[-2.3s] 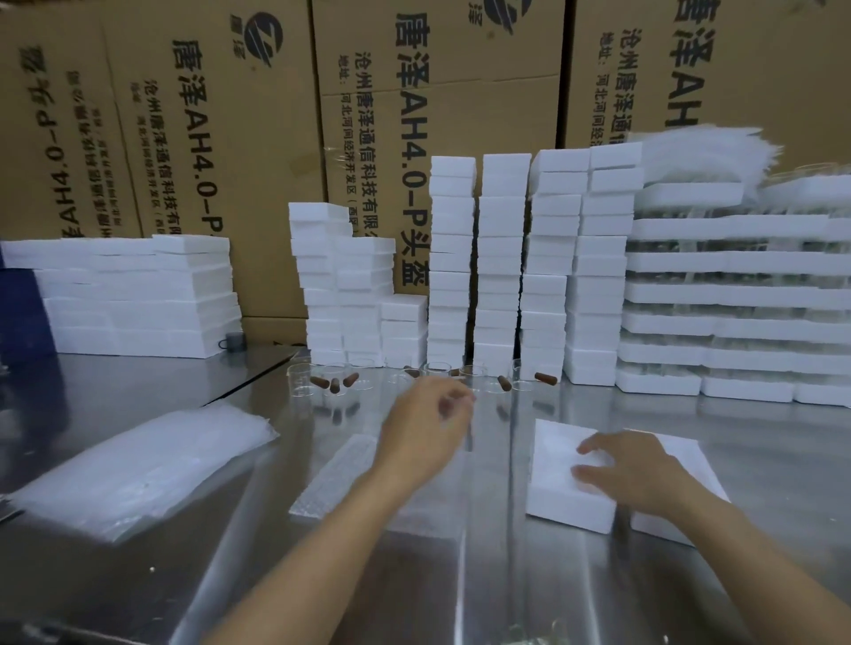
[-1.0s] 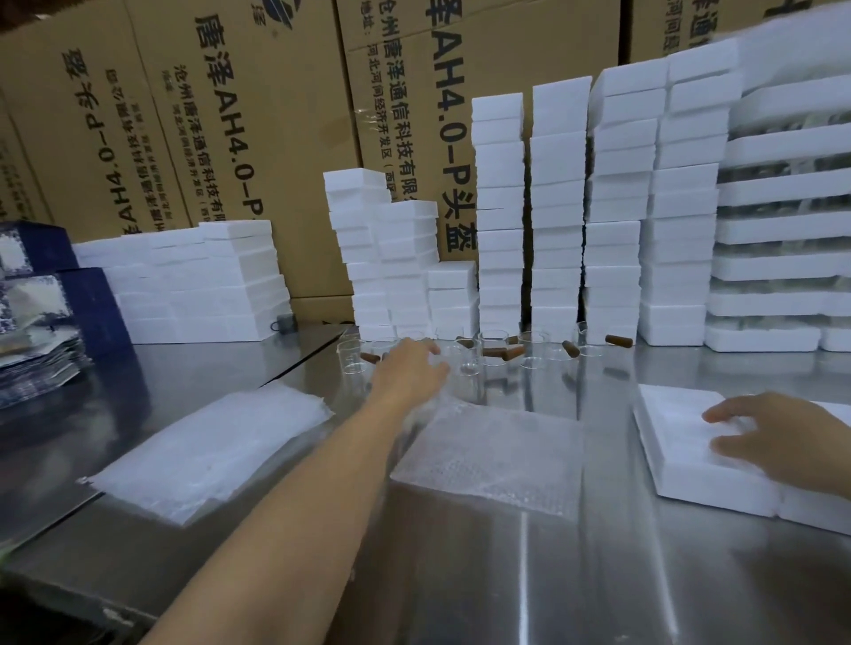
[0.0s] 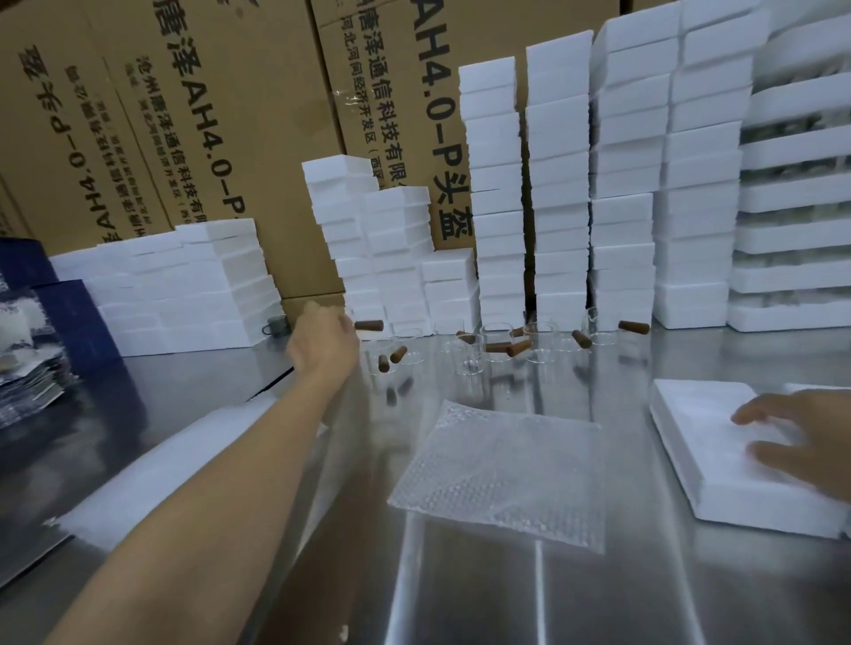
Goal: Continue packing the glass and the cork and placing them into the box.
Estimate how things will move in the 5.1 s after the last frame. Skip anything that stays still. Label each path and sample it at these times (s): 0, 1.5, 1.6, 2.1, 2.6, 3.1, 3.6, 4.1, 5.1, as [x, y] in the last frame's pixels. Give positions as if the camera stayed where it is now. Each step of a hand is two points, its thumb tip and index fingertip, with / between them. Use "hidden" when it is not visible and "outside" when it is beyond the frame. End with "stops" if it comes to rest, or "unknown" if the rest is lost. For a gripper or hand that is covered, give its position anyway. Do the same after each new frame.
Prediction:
glass cup with wooden handle: hidden [699, 309] [692, 306] [695, 305] [685, 313] [723, 345] [711, 358] [720, 372] [724, 323]

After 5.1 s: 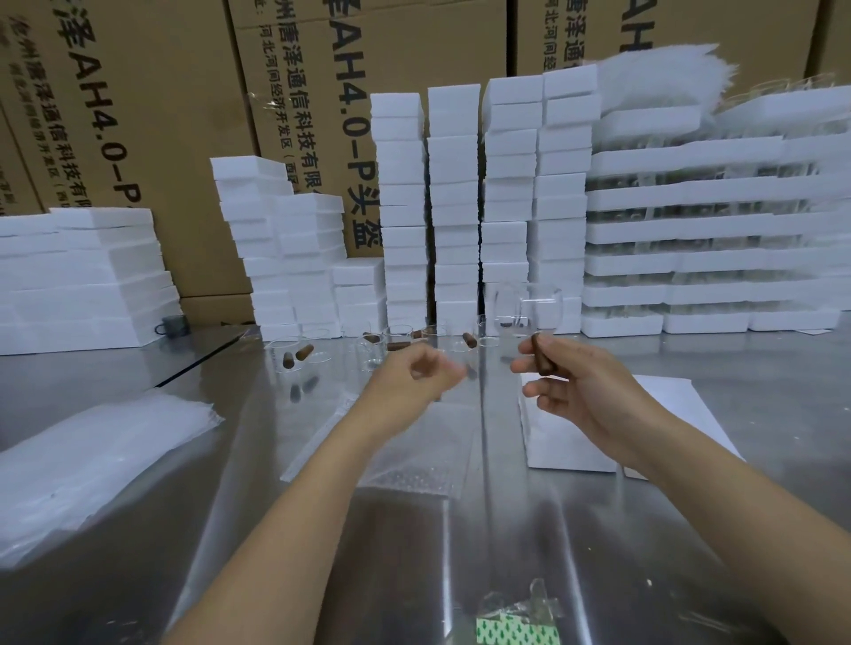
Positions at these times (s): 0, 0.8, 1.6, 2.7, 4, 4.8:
glass cup with wooden handle: [528, 309] [498, 335] [517, 317] [478, 361] [471, 360] [487, 387]
clear bubble wrap bag: [402, 450] [446, 381] [457, 403] [458, 372] [518, 360] [541, 393]
left hand: [465, 363]/[450, 372] [446, 339]/[448, 359] [465, 356]/[452, 373] [419, 328]/[425, 309] [476, 346]/[460, 310] [511, 363]/[494, 354]
right hand: [539, 338]/[519, 352] [507, 365]/[502, 378] [531, 349]/[514, 364] [512, 371]/[508, 388] [515, 375]/[507, 366] unknown

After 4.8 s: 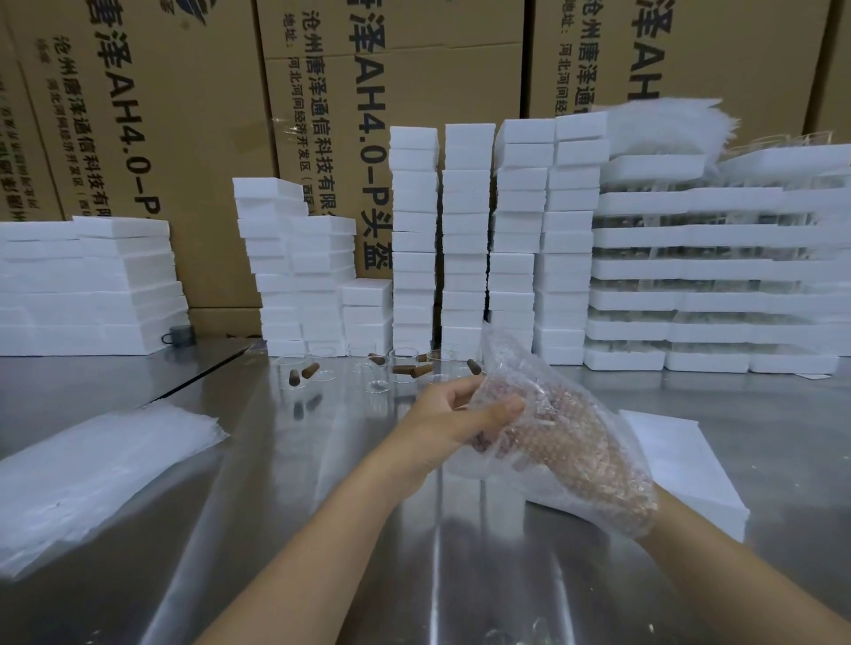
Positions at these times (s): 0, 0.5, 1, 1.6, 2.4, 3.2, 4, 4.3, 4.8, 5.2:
glass cup with wooden handle: [495, 419] [492, 421] [466, 388] [466, 391] [464, 399] [495, 418] [497, 424] [479, 411] [482, 427] [496, 436]
clear bubble wrap bag: [552, 432] [555, 434] [513, 399] [498, 397] [497, 403] [519, 399] [518, 412] [497, 401] [486, 430] [498, 439]
left hand: [521, 397]/[502, 385] [520, 394]/[500, 373] [480, 357]/[474, 351] [473, 356]/[457, 358] [469, 366]/[464, 361] [496, 381]/[502, 384] [500, 378]/[511, 394] [473, 368]/[498, 389] [479, 382]/[509, 405] [492, 384]/[518, 407]

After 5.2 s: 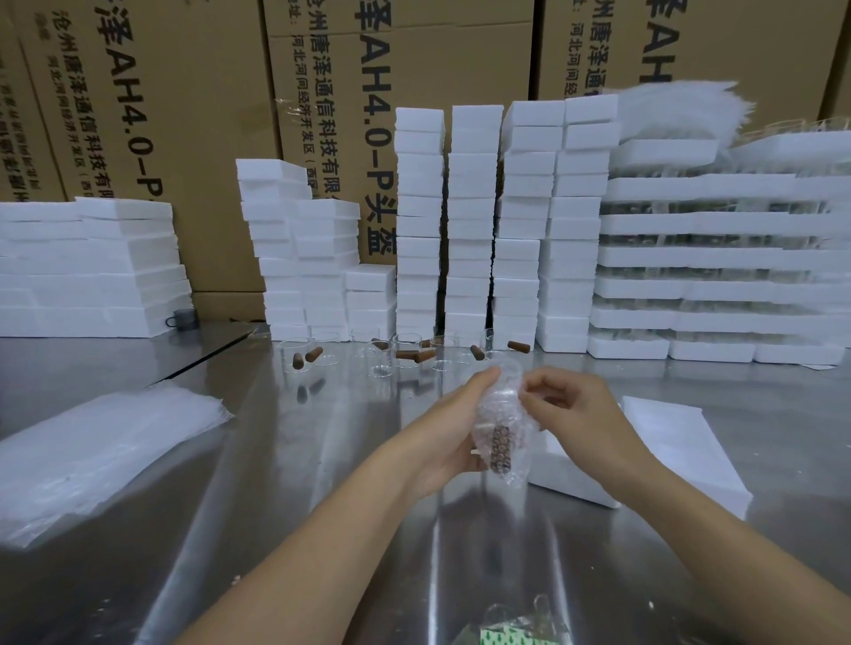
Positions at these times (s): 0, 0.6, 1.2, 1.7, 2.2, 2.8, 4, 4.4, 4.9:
white foam box base: [562, 468] [562, 468] [562, 468] [562, 468] [562, 468] [470, 452] [475, 462] stops
glass cup with wooden handle: [500, 419] [487, 380] [479, 411] [458, 435] [449, 451] [439, 381] [453, 425] [450, 427] [461, 425]
clear bubble wrap bag: [501, 422] [485, 377] [480, 411] [458, 435] [450, 451] [439, 381] [450, 423] [447, 426] [458, 423]
left hand: [496, 367]/[522, 391] [474, 337]/[473, 343] [502, 355]/[506, 379] [497, 393]/[512, 428] [482, 421]/[504, 444] [461, 357]/[455, 354] [427, 398]/[423, 406] [434, 379]/[426, 388] [490, 417]/[480, 410]
right hand: [518, 395]/[514, 402] [509, 385]/[522, 364] [496, 411]/[494, 371] [488, 406]/[485, 400] [485, 449]/[501, 406] [513, 469]/[480, 451] [511, 428]/[501, 409] [508, 435]/[496, 423] [536, 407]/[530, 397]

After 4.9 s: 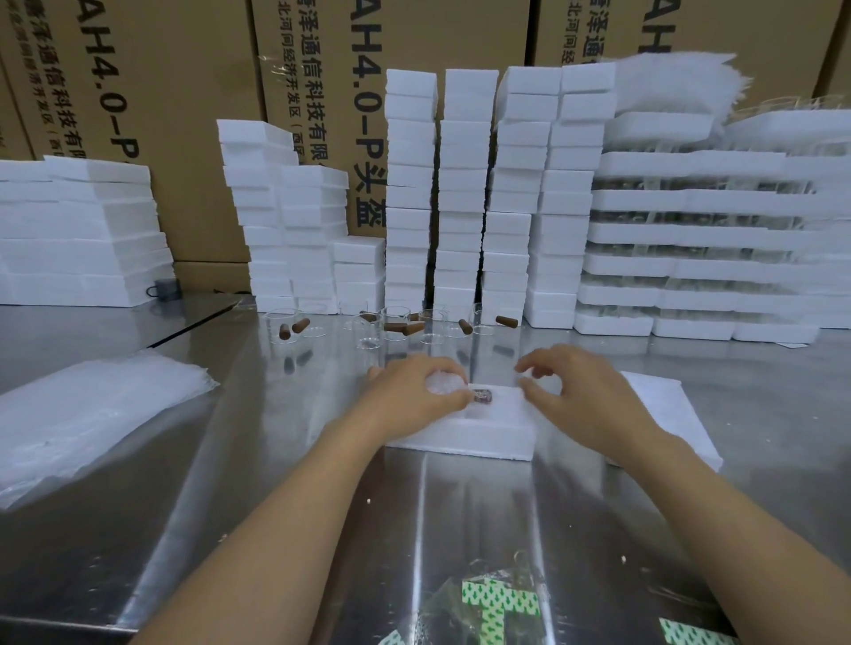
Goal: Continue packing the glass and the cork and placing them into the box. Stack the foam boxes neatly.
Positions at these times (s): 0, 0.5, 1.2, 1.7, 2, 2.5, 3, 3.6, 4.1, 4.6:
white foam box base: [465, 426] [465, 426] [465, 426] [465, 426] [465, 426] [465, 426] [459, 431] [457, 423] [462, 376] [494, 334]
white foam box lid: [668, 418] [570, 330] [498, 346] [467, 370] [464, 383] [464, 386] [463, 384] [470, 377] [477, 340] [494, 288]
left hand: [477, 386]/[467, 380] [456, 331]/[454, 327] [447, 320]/[454, 324] [395, 299]/[411, 314] [430, 348]/[423, 333] [436, 353]/[426, 334] [421, 361]/[425, 373] [426, 342]/[426, 365] [426, 297]/[408, 274] [499, 341]/[465, 309]
right hand: [522, 377]/[516, 368] [590, 367]/[563, 306] [509, 369]/[505, 328] [508, 355]/[499, 348] [504, 373]/[492, 359] [515, 360]/[503, 350] [516, 369]/[511, 379] [512, 372]/[506, 388] [509, 347]/[490, 347] [535, 319]/[522, 315]

